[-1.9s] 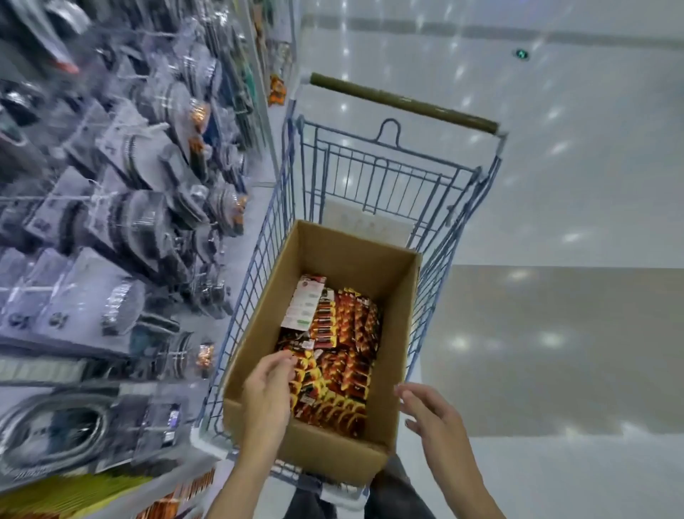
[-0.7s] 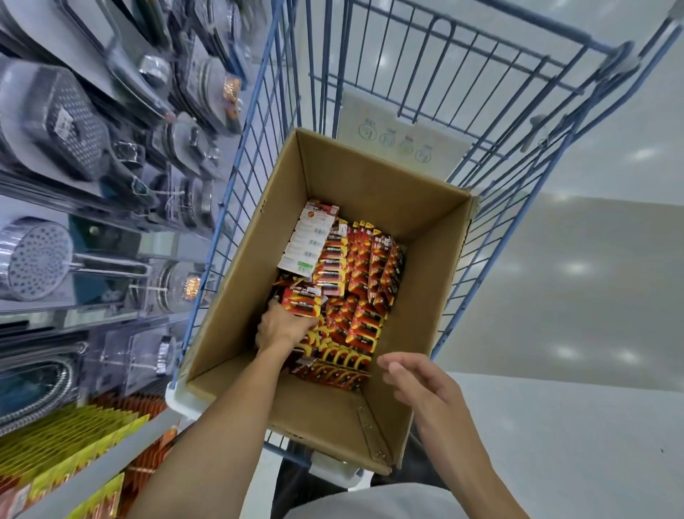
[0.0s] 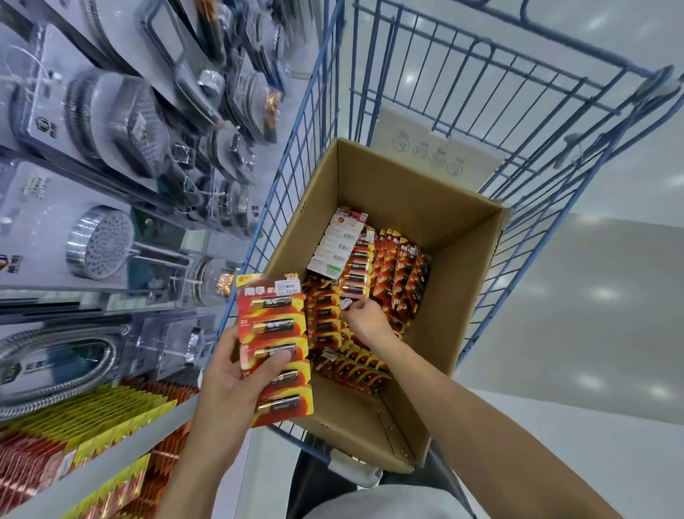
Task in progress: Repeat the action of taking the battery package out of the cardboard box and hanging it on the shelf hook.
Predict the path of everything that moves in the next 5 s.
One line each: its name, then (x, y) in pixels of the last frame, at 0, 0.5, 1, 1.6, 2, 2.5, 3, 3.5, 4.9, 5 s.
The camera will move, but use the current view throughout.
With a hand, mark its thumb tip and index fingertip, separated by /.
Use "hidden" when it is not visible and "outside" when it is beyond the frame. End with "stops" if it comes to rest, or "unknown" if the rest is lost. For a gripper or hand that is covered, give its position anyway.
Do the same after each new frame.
red and yellow battery pack: (275, 349) (255, 375) (249, 356) outside hidden hidden hidden hidden hidden hidden
red and yellow battery pack: (329, 319) (330, 321) (399, 302) (342, 366) outside outside outside outside outside outside
left hand: (286, 357)/(268, 328) (266, 383)/(246, 353) (244, 376)/(235, 329) outside unknown
right hand: (343, 314)/(344, 314) (320, 316)/(336, 310) (383, 339)/(385, 307) outside unknown

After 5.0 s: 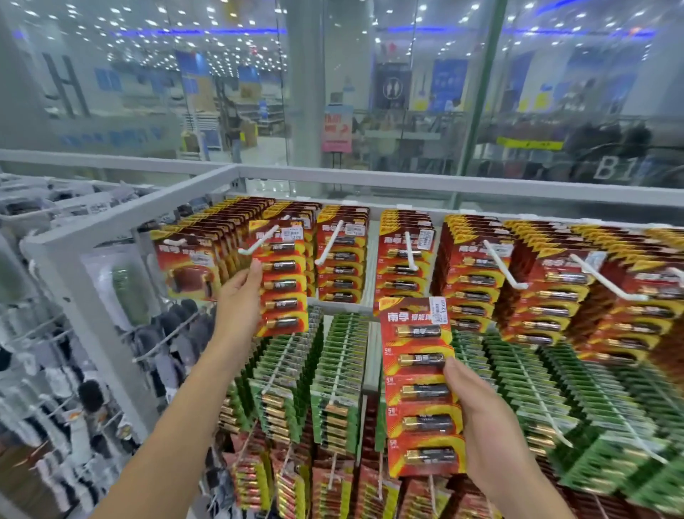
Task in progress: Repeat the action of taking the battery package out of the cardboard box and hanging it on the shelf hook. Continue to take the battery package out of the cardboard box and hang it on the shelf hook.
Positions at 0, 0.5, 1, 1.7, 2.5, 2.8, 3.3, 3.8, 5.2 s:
red and yellow battery pack: (280, 277) (292, 262) (292, 262) (289, 263) (291, 263) (291, 263) hidden hidden hidden
red and yellow battery pack: (421, 385) (535, 375) (604, 383) (546, 310) (548, 301) (548, 301) (548, 301) hidden hidden
left hand: (257, 259)/(278, 267) (270, 251)/(284, 255) (269, 260)/(271, 260) (271, 259)/(272, 259) (281, 303)/(281, 294) (392, 376)/(399, 366) outside outside outside
right hand: (444, 358)/(416, 350) (605, 356)/(553, 340) (672, 360)/(620, 349) (589, 300)/(563, 308) (594, 374)/(588, 365) (658, 506)/(649, 495) outside unknown

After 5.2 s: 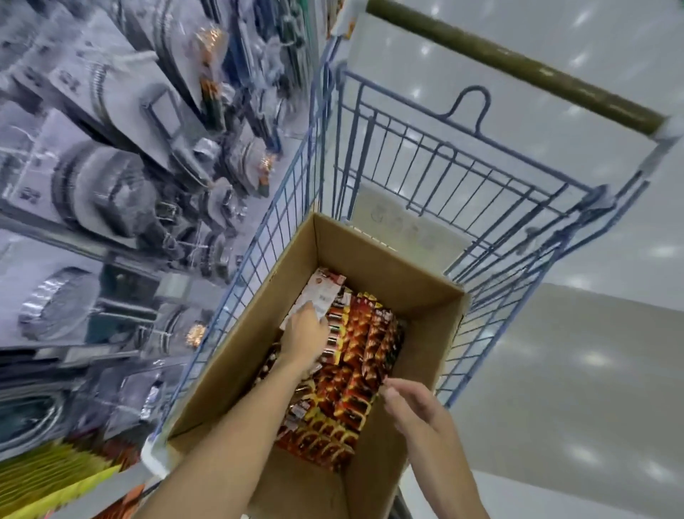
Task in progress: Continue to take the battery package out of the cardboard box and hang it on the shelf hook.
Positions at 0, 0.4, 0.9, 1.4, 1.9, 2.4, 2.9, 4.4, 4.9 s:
red and yellow battery pack: (314, 300) (312, 296) (298, 322) (286, 336) (256, 393) (217, 419) outside hidden hidden
red and yellow battery pack: (335, 326) (335, 326) (335, 326) (335, 326) (331, 318) (324, 315) (284, 489) hidden hidden
left hand: (324, 317)/(309, 305) (313, 312)/(305, 301) (304, 334)/(298, 327) (274, 351)/(284, 350) (244, 394)/(248, 393) (214, 410)/(226, 407) outside unknown
right hand: (386, 383)/(381, 380) (371, 391)/(368, 387) (366, 381)/(360, 378) (344, 344)/(341, 347) (305, 315)/(308, 325) (337, 322)/(335, 322) (314, 512)/(298, 488) unknown

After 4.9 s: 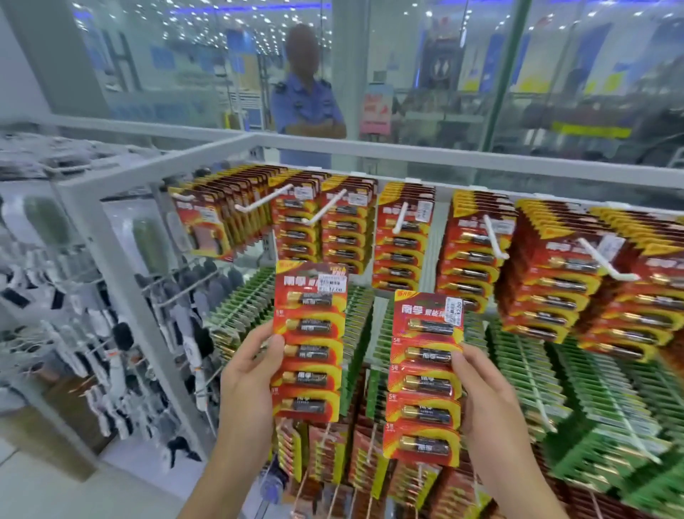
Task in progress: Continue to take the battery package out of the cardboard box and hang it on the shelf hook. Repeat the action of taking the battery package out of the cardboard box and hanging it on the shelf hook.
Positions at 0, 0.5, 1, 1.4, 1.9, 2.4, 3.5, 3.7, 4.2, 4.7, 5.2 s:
red and yellow battery pack: (309, 341) (239, 268) (261, 256) (288, 234) (289, 238) (292, 230) hidden hidden hidden hidden hidden
red and yellow battery pack: (424, 378) (366, 338) (368, 331) (381, 313) (379, 303) (393, 254) (490, 271) hidden hidden hidden hidden
left hand: (282, 337)/(291, 321) (212, 267)/(222, 252) (235, 251)/(250, 244) (265, 231)/(281, 234) (268, 233)/(280, 234) (271, 229)/(277, 232) (585, 501)/(585, 493) outside unknown
right hand: (450, 351)/(438, 340) (391, 313)/(385, 305) (398, 310)/(387, 301) (412, 292)/(413, 278) (412, 282)/(398, 272) (416, 242)/(409, 240) outside outside unknown

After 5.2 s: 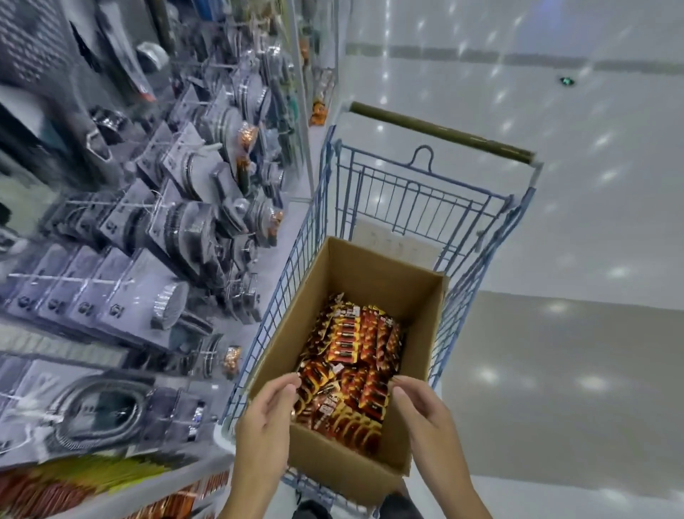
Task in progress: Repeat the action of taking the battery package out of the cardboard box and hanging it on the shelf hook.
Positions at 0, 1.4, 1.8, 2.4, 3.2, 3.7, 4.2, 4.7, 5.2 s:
red and yellow battery pack: hidden (335, 348) (316, 348) (283, 348) outside hidden hidden hidden hidden
red and yellow battery pack: (344, 334) (344, 334) (344, 328) (339, 319) (325, 382) outside hidden hidden hidden
left hand: (290, 386)/(301, 376) (353, 378)/(338, 367) unknown
right hand: (394, 384)/(387, 378) (369, 323)/(366, 323) (327, 315)/(327, 320) (342, 313)/(345, 313) (354, 448)/(318, 428) outside unknown

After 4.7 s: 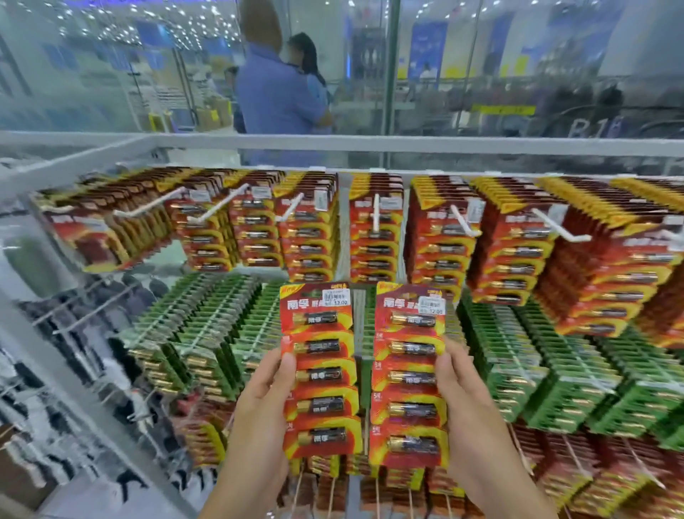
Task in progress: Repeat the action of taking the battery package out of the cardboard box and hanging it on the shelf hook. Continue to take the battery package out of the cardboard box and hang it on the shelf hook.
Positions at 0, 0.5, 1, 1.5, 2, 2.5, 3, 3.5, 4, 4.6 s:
red and yellow battery pack: (320, 369) (269, 348) (193, 277) (212, 266) (247, 232) (246, 230) (248, 230) (243, 225) hidden hidden
red and yellow battery pack: (409, 375) (384, 363) (369, 353) (382, 355) (403, 341) (404, 297) (405, 261) (417, 249) (417, 249) hidden
left hand: (292, 352)/(301, 339) (246, 332)/(261, 325) (166, 266)/(192, 263) (187, 251)/(208, 248) (224, 220)/(239, 225) (224, 223)/(232, 227) (225, 229)/(231, 229) (226, 288)/(241, 282) (421, 424)/(437, 425) outside
right hand: (447, 335)/(431, 319) (389, 322)/(384, 304) (356, 309)/(348, 296) (360, 295)/(360, 288) (391, 280)/(393, 266) (395, 256)/(384, 248) (395, 233)/(375, 242) (421, 302)/(416, 297) outside unknown

